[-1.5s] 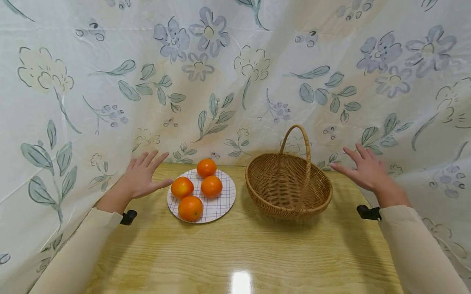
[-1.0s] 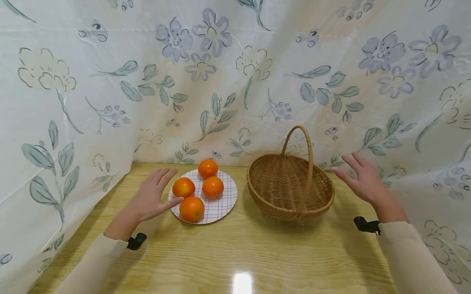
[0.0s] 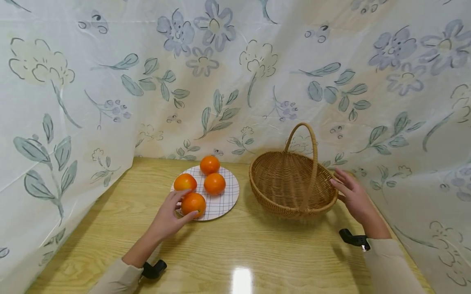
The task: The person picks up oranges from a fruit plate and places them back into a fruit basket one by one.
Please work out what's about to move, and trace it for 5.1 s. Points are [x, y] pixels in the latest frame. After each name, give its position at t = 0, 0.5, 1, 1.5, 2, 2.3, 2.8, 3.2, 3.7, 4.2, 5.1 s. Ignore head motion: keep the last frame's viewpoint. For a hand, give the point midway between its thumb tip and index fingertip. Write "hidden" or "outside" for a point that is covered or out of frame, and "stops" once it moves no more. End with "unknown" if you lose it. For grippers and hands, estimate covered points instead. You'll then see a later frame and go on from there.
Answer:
orange: [194, 205] [194, 205] [194, 206] [197, 204] [215, 188] [221, 180] [237, 171] [253, 166] [273, 160] [292, 154] [303, 164]
left hand: [195, 202] [196, 204] [196, 205] [199, 203] [215, 188] [222, 179] [239, 169] [253, 163] [276, 158] [296, 151] [306, 162]

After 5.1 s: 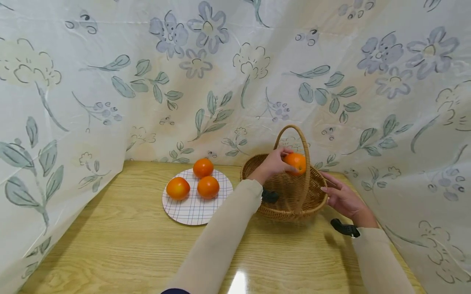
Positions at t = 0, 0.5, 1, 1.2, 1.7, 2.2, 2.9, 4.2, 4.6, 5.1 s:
orange: [295, 164] [298, 168] [297, 172] [296, 173] [281, 199] stops
left hand: [299, 163] [295, 168] [294, 172] [293, 172] [296, 165] [276, 160] [246, 167] [178, 178] [180, 182] [183, 184]

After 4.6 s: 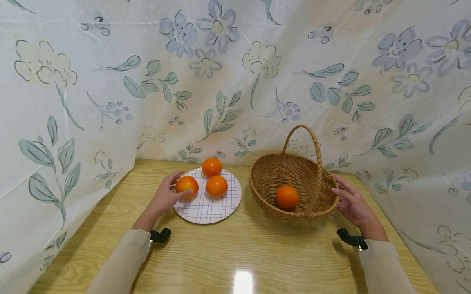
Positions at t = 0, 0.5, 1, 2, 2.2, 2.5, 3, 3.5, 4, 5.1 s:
orange: [187, 188] [187, 188] [187, 187] [194, 182] [199, 180] [206, 175] [221, 170] [239, 167] [258, 162] [287, 163]
left hand: [188, 181] [191, 184] [190, 184] [198, 180] [203, 178] [209, 174] [225, 168] [243, 164] [263, 159] [293, 160]

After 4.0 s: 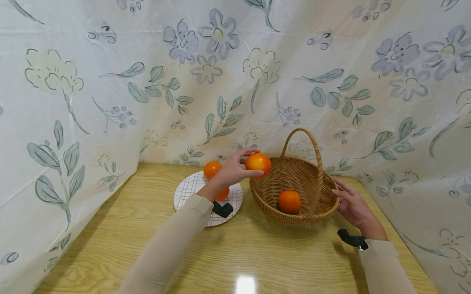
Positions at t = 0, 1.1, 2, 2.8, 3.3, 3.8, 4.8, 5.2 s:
orange: [258, 165] [286, 166] [286, 176] [296, 199] stops
left hand: [263, 162] [293, 163] [292, 173] [294, 170] [286, 165] [263, 160] [223, 178] [218, 183]

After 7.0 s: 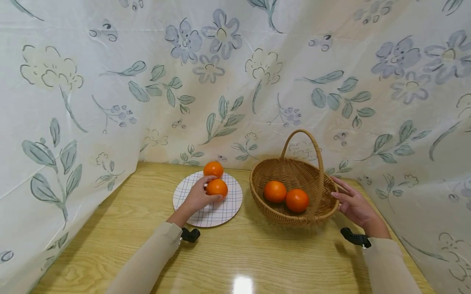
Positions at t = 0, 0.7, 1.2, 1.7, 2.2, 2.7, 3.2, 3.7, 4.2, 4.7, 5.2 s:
orange: [216, 190] [220, 186] [229, 180] [241, 174] [252, 168] [263, 165] [273, 162] [281, 162] [287, 165] [287, 172] [286, 174]
left hand: [221, 187] [223, 183] [233, 177] [244, 170] [255, 165] [267, 159] [277, 157] [285, 156] [292, 161] [292, 168] [290, 171]

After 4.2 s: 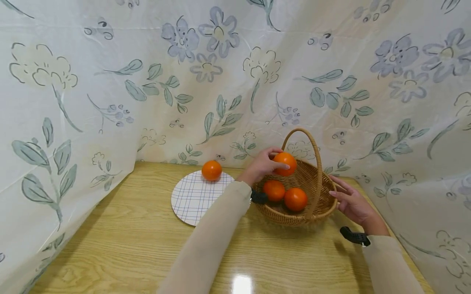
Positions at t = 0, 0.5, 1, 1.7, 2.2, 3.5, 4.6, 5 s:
orange: [284, 164] [284, 171] [283, 173] [294, 190] stops
left hand: [289, 160] [290, 167] [288, 170] [293, 169] [277, 164] [220, 167] [217, 169] [217, 169]

